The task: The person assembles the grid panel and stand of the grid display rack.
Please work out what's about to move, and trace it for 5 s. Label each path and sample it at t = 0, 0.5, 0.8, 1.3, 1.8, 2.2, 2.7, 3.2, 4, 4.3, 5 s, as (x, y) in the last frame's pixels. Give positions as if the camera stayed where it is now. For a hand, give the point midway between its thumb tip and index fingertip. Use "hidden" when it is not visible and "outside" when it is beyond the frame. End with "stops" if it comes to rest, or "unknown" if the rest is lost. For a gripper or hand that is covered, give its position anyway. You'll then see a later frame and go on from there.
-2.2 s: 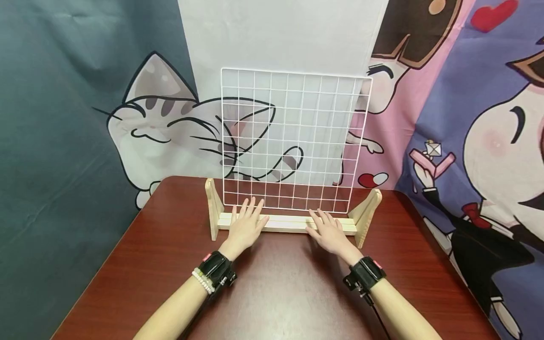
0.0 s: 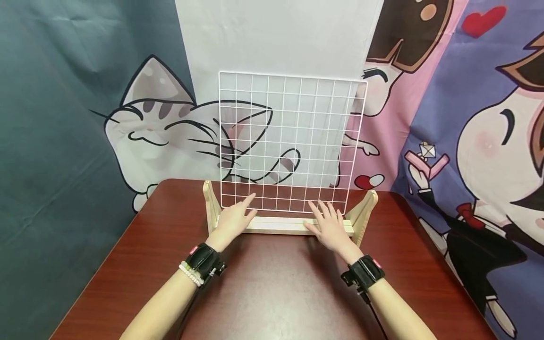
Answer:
white wire grid panel: (287, 148) (287, 148) (287, 148) (287, 148) (287, 148) (287, 148) (287, 148) (287, 148) (287, 144) (287, 135) (287, 93)
left hand: (254, 202) (221, 178) (200, 168) (205, 182) (205, 184) (210, 187) (221, 187) (224, 184) (220, 184) (217, 177) (213, 160)
right hand: (307, 213) (333, 196) (360, 182) (381, 188) (364, 198) (357, 191) (351, 189) (353, 187) (354, 178) (357, 169) (364, 143)

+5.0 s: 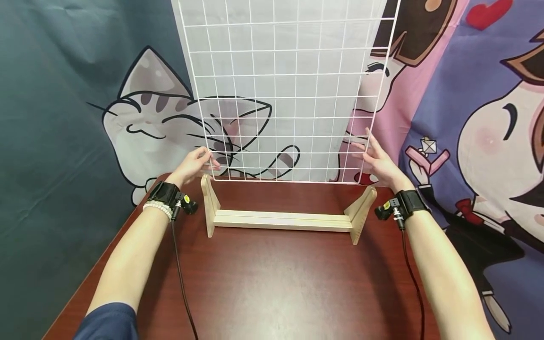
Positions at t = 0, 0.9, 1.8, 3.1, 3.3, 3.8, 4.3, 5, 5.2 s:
white wire grid panel: (286, 88) (294, 95) (299, 97) (298, 88) (299, 90) (298, 92) (301, 97) (301, 99) (301, 103)
left hand: (210, 156) (206, 143) (205, 147) (204, 156) (203, 158) (203, 163) (207, 165) stops
right hand: (365, 140) (381, 138) (390, 142) (382, 158) (378, 169) (379, 169) (381, 172) stops

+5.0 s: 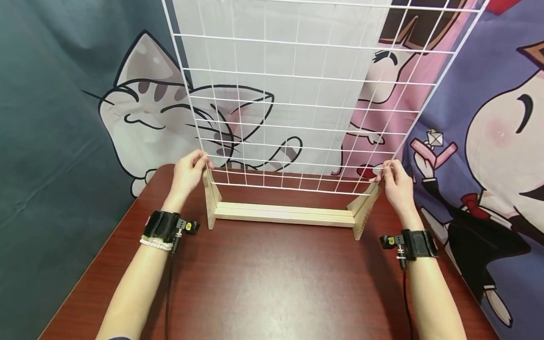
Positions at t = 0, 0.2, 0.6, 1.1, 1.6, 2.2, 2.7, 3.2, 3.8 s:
white wire grid panel: (304, 90) (304, 93) (303, 96) (304, 96) (303, 95) (300, 97) stops

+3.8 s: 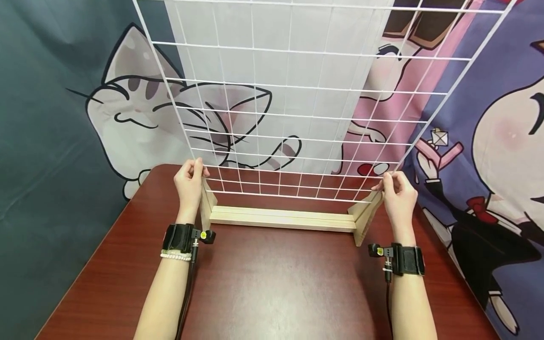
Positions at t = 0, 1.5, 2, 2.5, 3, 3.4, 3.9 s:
white wire grid panel: (298, 100) (296, 103) (297, 104) (296, 107) (296, 108) stops

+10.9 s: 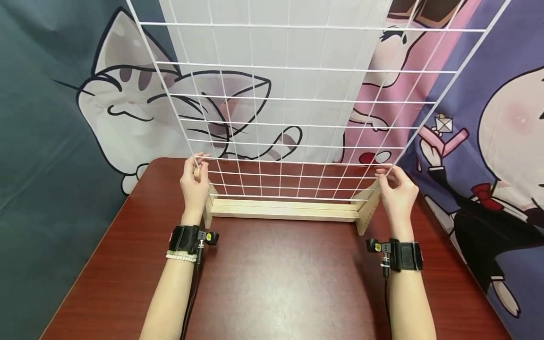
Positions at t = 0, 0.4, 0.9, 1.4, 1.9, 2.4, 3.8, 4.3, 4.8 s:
white wire grid panel: (294, 112) (297, 115) (298, 116) (297, 117) (298, 117) (298, 121) (298, 131) stops

